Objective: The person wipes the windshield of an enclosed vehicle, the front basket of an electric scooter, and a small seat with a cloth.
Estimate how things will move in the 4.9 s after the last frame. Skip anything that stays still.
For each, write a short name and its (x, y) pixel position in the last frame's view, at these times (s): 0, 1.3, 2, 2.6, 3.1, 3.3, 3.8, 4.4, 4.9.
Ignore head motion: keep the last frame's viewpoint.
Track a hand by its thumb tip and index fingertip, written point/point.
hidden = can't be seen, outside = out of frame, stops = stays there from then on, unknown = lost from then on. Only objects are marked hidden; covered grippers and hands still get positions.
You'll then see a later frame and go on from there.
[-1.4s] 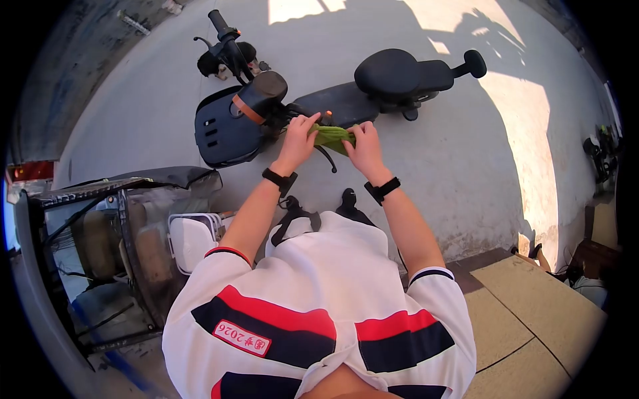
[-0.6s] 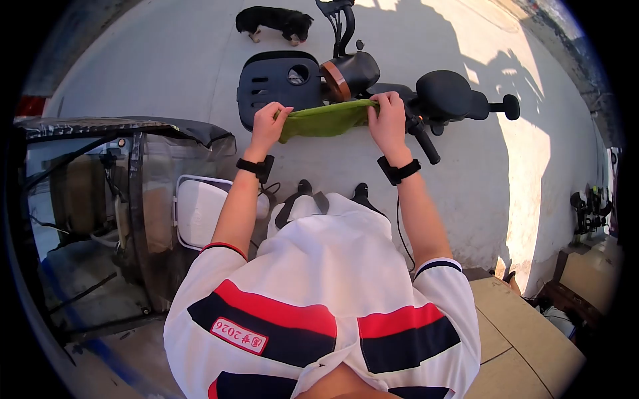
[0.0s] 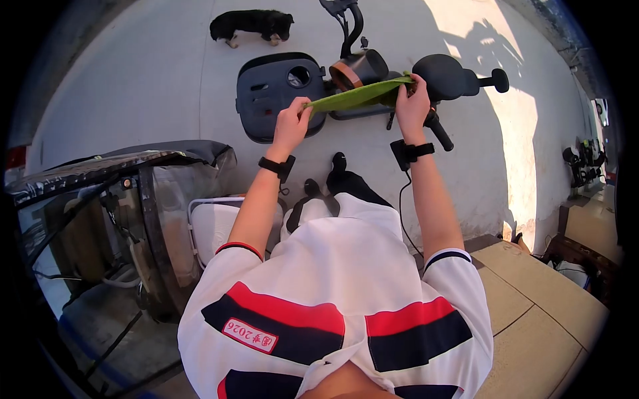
green cleaning cloth: (357, 97) (357, 67) (356, 65) (354, 71) (355, 66) (352, 65) (355, 69) (351, 67) (348, 45)
left hand: (311, 108)/(310, 104) (343, 69)/(340, 59) (334, 69)/(334, 61) (344, 78)/(346, 63) (340, 70)/(337, 59) (336, 69)/(331, 61) (349, 77)/(351, 64) (337, 58)/(336, 44) (338, 19)/outside
right hand: (401, 85)/(410, 76) (355, 73)/(361, 56) (351, 82)/(354, 62) (365, 61)/(379, 55) (351, 77)/(358, 57) (346, 72)/(353, 53) (363, 59)/(377, 53) (362, 71)/(367, 57) (368, 58)/(373, 56)

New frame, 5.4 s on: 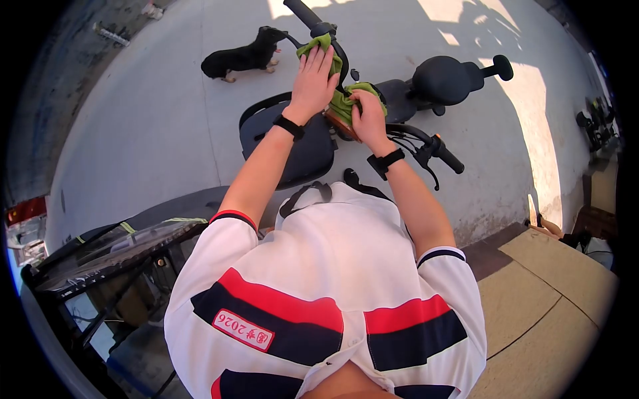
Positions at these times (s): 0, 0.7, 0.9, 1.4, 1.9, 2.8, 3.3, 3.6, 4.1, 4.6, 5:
green cleaning cloth: (339, 90) (345, 85) (346, 87) (341, 101) (282, 138) (290, 162) (297, 151) (299, 149) (292, 159) (306, 161) (300, 166)
left hand: (337, 74)/(330, 47) (344, 78)/(352, 57) (343, 84)/(350, 62) (332, 98)/(337, 87) (266, 137)/(262, 132) (259, 164)/(255, 161) (290, 148)/(276, 133) (296, 153)/(287, 138) (281, 166)/(267, 153) (294, 165)/(294, 153) (282, 166)/(274, 154)
right hand: (354, 105)/(354, 97) (354, 99)/(365, 85) (351, 104)/(354, 90) (350, 112)/(351, 104) (303, 130)/(296, 121) (317, 141)/(318, 135) (316, 159)/(310, 143) (316, 161)/(309, 143) (315, 160)/(307, 144) (326, 164)/(320, 154) (320, 164)/(313, 148)

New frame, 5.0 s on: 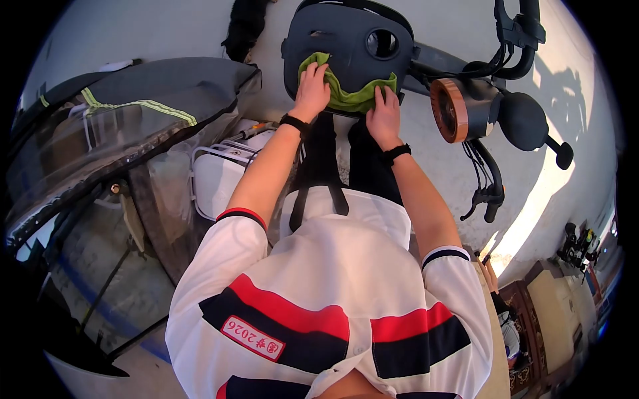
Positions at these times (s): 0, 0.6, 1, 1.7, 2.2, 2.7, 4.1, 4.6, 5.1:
green cleaning cloth: (349, 97) (347, 89) (353, 87) (340, 89) (359, 95) (322, 88) (328, 84) (324, 69) (340, 78)
left hand: (327, 84)/(326, 64) (329, 76)/(329, 50) (330, 81)/(332, 55) (319, 88)/(321, 64) (337, 96)/(348, 78) (304, 89)/(296, 64) (310, 86)/(308, 64) (306, 82)/(302, 57) (319, 69)/(316, 43)
right hand: (373, 109)/(378, 88) (367, 102)/(375, 77) (372, 99)/(389, 77) (368, 95)/(367, 72) (376, 106)/(387, 83) (340, 89)/(333, 65) (343, 77)/(343, 50) (335, 59)/(342, 32) (361, 93)/(368, 69)

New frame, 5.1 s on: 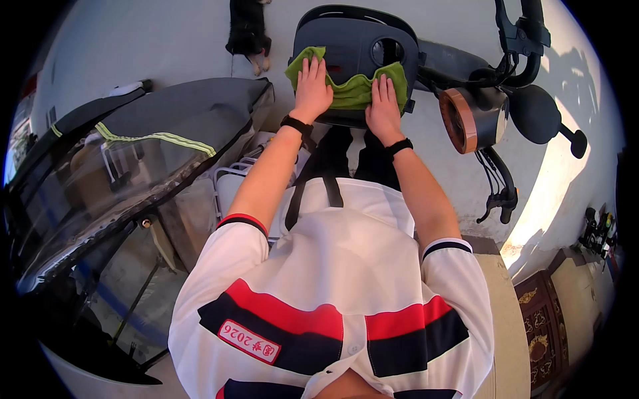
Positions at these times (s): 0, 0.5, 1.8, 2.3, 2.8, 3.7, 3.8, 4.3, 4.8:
green cleaning cloth: (349, 93) (360, 93) (344, 97) (325, 93) (348, 99) (344, 105) (350, 108) (361, 104) (374, 101)
left hand: (327, 85)/(322, 59) (342, 97)/(344, 71) (321, 100)/(311, 74) (308, 101)/(301, 81) (323, 98)/(322, 79) (311, 107)/(307, 100) (311, 104)/(307, 98) (332, 72)/(328, 66) (360, 64)/(360, 53)
right hand: (371, 106)/(376, 80) (374, 108)/(383, 82) (360, 107)/(370, 78) (335, 107)/(321, 85) (367, 107)/(367, 83) (353, 126)/(343, 104) (362, 122)/(356, 99) (381, 118)/(387, 92) (383, 122)/(387, 95)

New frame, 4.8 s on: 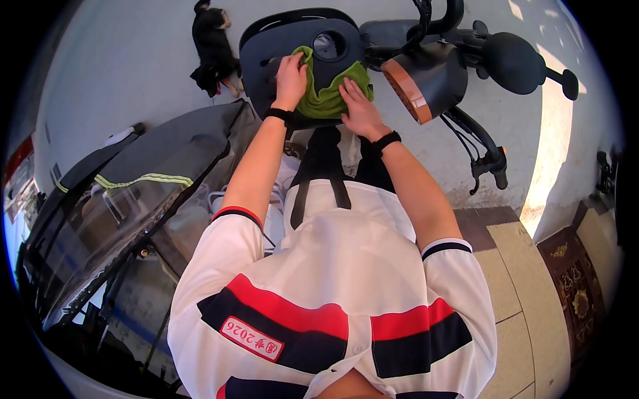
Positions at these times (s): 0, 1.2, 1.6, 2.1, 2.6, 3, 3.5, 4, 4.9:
green cleaning cloth: (329, 96) (333, 96) (332, 94) (330, 96) (333, 97) (331, 96) (331, 100) (337, 106) (297, 172)
left hand: (304, 65)/(302, 54) (320, 76)/(312, 56) (324, 101)/(321, 82) (320, 111)/(319, 93) (321, 119)/(314, 106) (320, 120)/(314, 108) (320, 118)/(315, 107) (330, 124)/(325, 115) (285, 198)/(276, 191)
right hand: (345, 114)/(341, 86) (349, 116)/(342, 87) (347, 117)/(342, 88) (344, 110)/(339, 84) (342, 75)/(346, 55) (341, 71)/(343, 55) (350, 97)/(340, 77) (353, 111)/(342, 97) (316, 145)/(309, 143)

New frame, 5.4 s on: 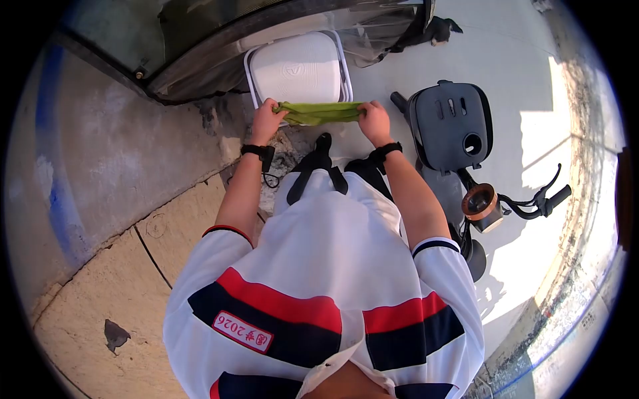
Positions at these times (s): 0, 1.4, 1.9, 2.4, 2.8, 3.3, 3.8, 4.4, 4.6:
green cleaning cloth: (319, 113) (304, 94) (310, 99) (301, 103) (301, 102) (305, 102) (304, 102) (300, 92) (293, 94)
left hand: (287, 111)/(276, 106) (290, 110)/(285, 100) (299, 117)/(297, 104) (283, 115)/(275, 99) (293, 114)/(293, 99) (300, 106)/(298, 85) (297, 124)/(293, 107) stops
right hand: (363, 112)/(360, 108) (327, 91)/(323, 75) (328, 91)/(322, 75) (324, 100)/(316, 83) (323, 113)/(309, 100) (328, 115)/(318, 100) (317, 98)/(312, 74) (305, 83)/(296, 63) (292, 86)/(279, 71)

